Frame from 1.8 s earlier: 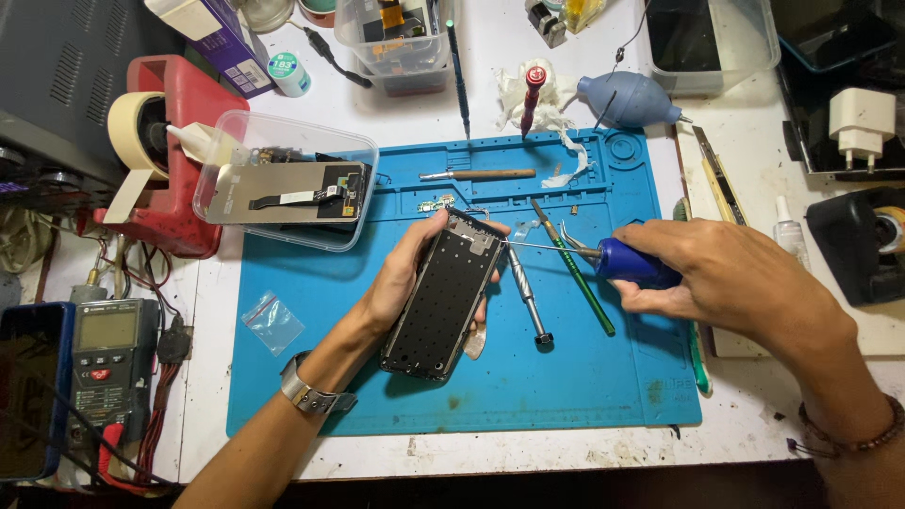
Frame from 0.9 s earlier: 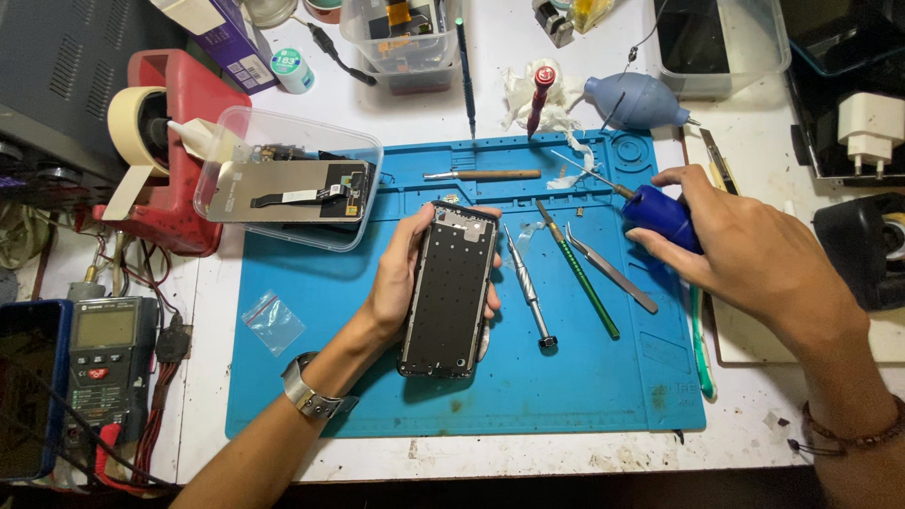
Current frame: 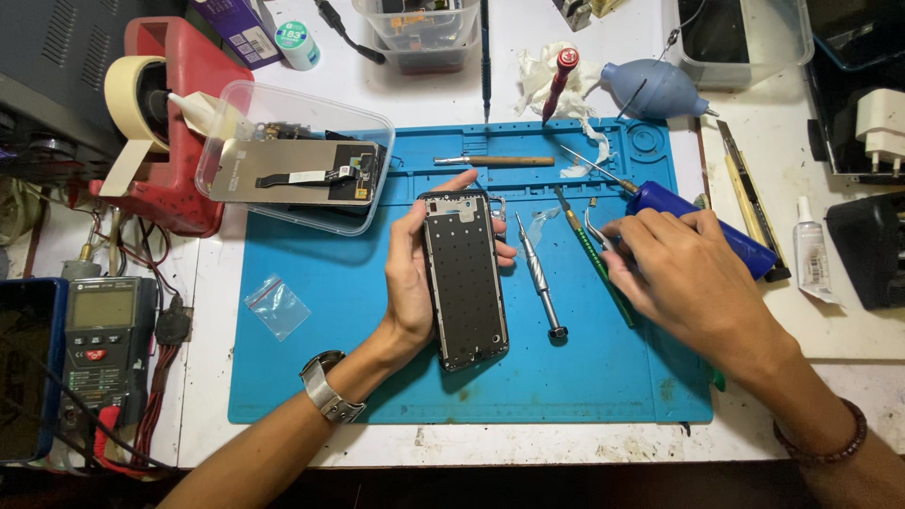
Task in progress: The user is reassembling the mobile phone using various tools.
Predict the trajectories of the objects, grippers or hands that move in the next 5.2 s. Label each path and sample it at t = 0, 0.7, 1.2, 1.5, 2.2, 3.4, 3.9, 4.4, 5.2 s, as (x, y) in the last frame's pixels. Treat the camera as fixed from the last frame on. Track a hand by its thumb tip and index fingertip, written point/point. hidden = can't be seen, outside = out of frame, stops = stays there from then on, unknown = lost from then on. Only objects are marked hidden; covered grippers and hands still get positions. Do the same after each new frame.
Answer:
blue electric glue remover tool: (696, 223) (696, 223) (696, 223) (696, 223) (688, 205) (635, 278) stops
curved metal tweezers: (602, 243) (535, 291) (540, 289) (559, 266) (575, 283) stops
left hand: (419, 209)/(478, 178) (454, 237)/(455, 186) (454, 236)/(458, 186) (457, 235)/(461, 186) (461, 225)/(482, 188) (467, 228)/(501, 191) stops
right hand: (607, 269)/(606, 243) (526, 292)/(528, 300) (526, 294)/(528, 303) (551, 266)/(555, 264) (651, 236)/(673, 170) (609, 328)/(608, 263) (608, 322)/(608, 266) (616, 319)/(611, 252) (614, 323)/(611, 263)

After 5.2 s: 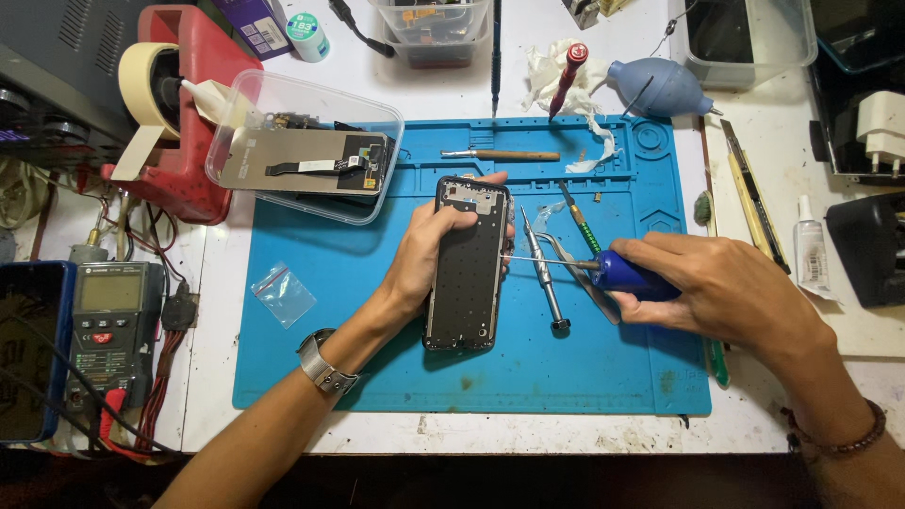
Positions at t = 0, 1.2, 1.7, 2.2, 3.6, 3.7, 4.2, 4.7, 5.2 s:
black phone frame: (467, 264) (471, 264) (469, 260) (467, 258) (457, 234) stops
left hand: (473, 219)/(508, 181) (480, 250)/(506, 174) (473, 241)/(499, 166) (472, 235)/(497, 166) (417, 172)/(501, 244) (419, 174)/(498, 242) (423, 177)/(506, 251) (419, 177)/(507, 249) (412, 174)/(509, 214)

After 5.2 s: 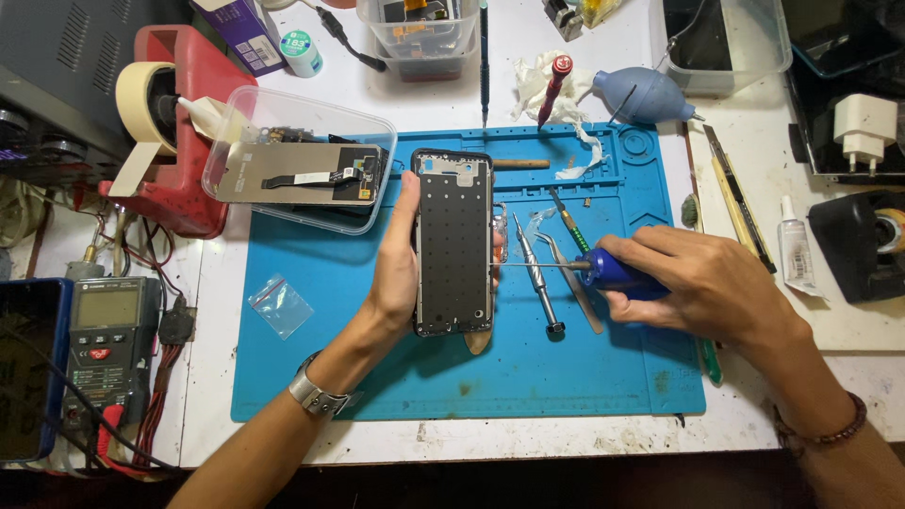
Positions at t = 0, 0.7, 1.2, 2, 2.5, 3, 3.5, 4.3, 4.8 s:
left hand: (406, 181)/(502, 218) (409, 183)/(497, 213) (413, 186)/(494, 230) (414, 190)/(496, 236) (414, 189)/(497, 237) (414, 189)/(499, 239) (409, 192)/(490, 224) stops

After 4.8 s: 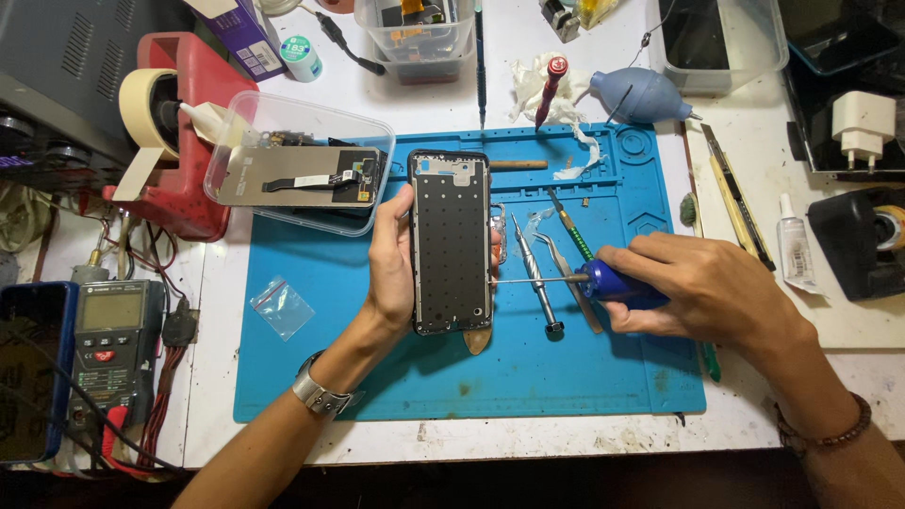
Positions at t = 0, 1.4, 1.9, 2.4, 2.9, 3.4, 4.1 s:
black phone frame: (451, 242) (469, 256) stops
blue electric glue remover tool: (631, 284) (662, 241) (659, 240) (660, 246) (663, 242) (661, 247) (655, 252)
left hand: (409, 192)/(492, 225) (442, 206)/(512, 233) (448, 210)/(517, 231) (452, 211)/(517, 234) (448, 208)/(517, 238) stops
right hand: (608, 328)/(605, 265) (629, 276)/(641, 216) (628, 274)/(640, 215) (630, 277)/(637, 228) (634, 275)/(641, 221) (631, 276)/(637, 229) (626, 288)/(632, 238)

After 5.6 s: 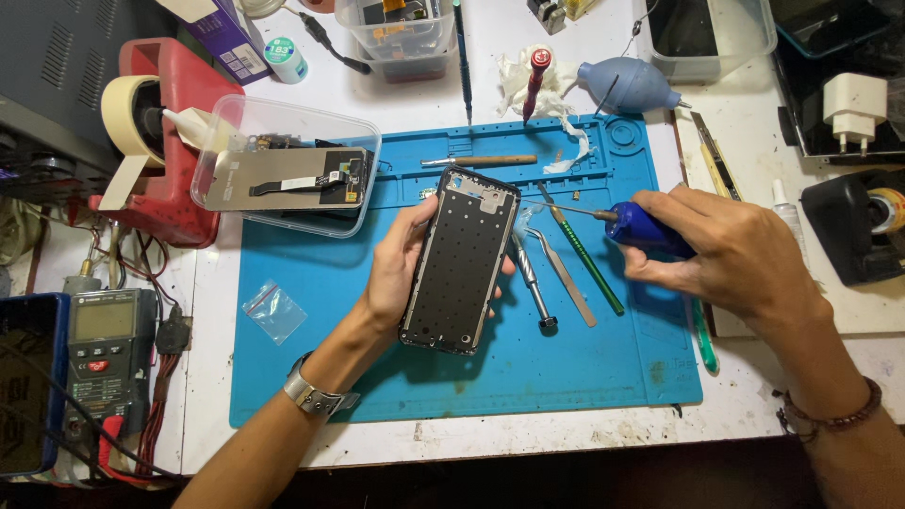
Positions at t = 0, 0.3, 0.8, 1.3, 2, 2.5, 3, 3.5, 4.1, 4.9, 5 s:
black phone frame: (458, 260) (458, 258) (460, 257) (457, 262) (517, 341) (508, 206) (447, 206) (445, 208) (453, 214) stops
blue electric glue remover tool: (658, 232) (661, 231) (659, 227) (656, 236) (628, 254) (647, 247) (638, 249) (629, 257) (625, 265) stops
left hand: (434, 206)/(509, 235) (434, 205)/(504, 231) (437, 207)/(506, 236) (435, 207)/(509, 239) (506, 280)/(561, 306) (499, 255)/(483, 199) (459, 226)/(463, 194) (402, 181)/(488, 232) (414, 190)/(493, 229) (413, 187)/(491, 209) (411, 188)/(490, 212)
right hand: (628, 265)/(636, 214) (631, 260)/(638, 212) (629, 260)/(639, 207) (624, 271)/(630, 215) (591, 304)/(586, 259) (602, 275)/(608, 241) (612, 274)/(595, 248) (603, 296)/(598, 242) (599, 305)/(595, 252) stops

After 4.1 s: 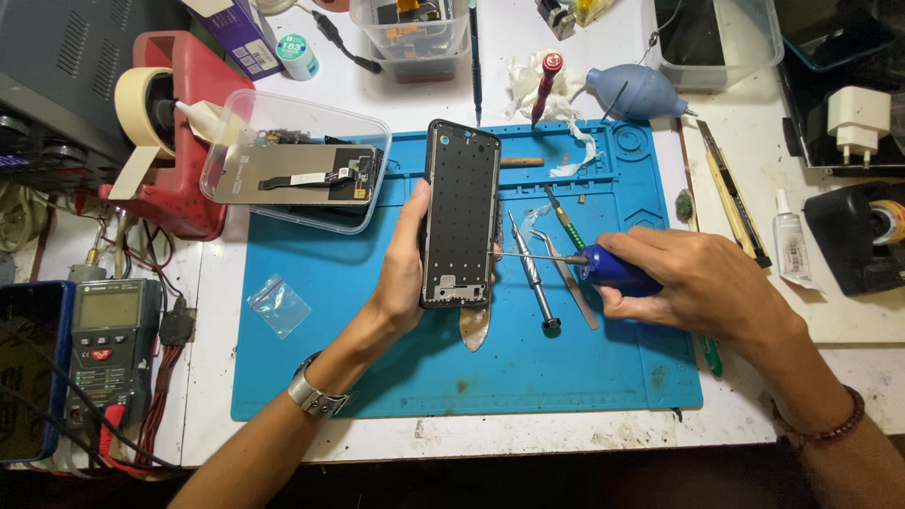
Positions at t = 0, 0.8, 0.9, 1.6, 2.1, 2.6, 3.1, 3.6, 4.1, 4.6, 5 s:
blue electric glue remover tool: (629, 270) (629, 274) (629, 274) (630, 276) (627, 282) stops
left hand: (424, 190)/(500, 231) (422, 187)/(498, 211) (421, 187)/(498, 214) (420, 187)/(498, 212) (418, 187)/(495, 218) (416, 184)/(495, 222) (415, 184)/(497, 221) (414, 186)/(496, 226) (409, 183)/(494, 230) (411, 186)/(494, 226) (406, 185)/(491, 221)
right hand: (602, 309)/(599, 256) (600, 313)/(601, 258) (602, 310)/(601, 261) (603, 312)/(603, 263) (603, 317)/(601, 267) (603, 317)/(602, 274) stops

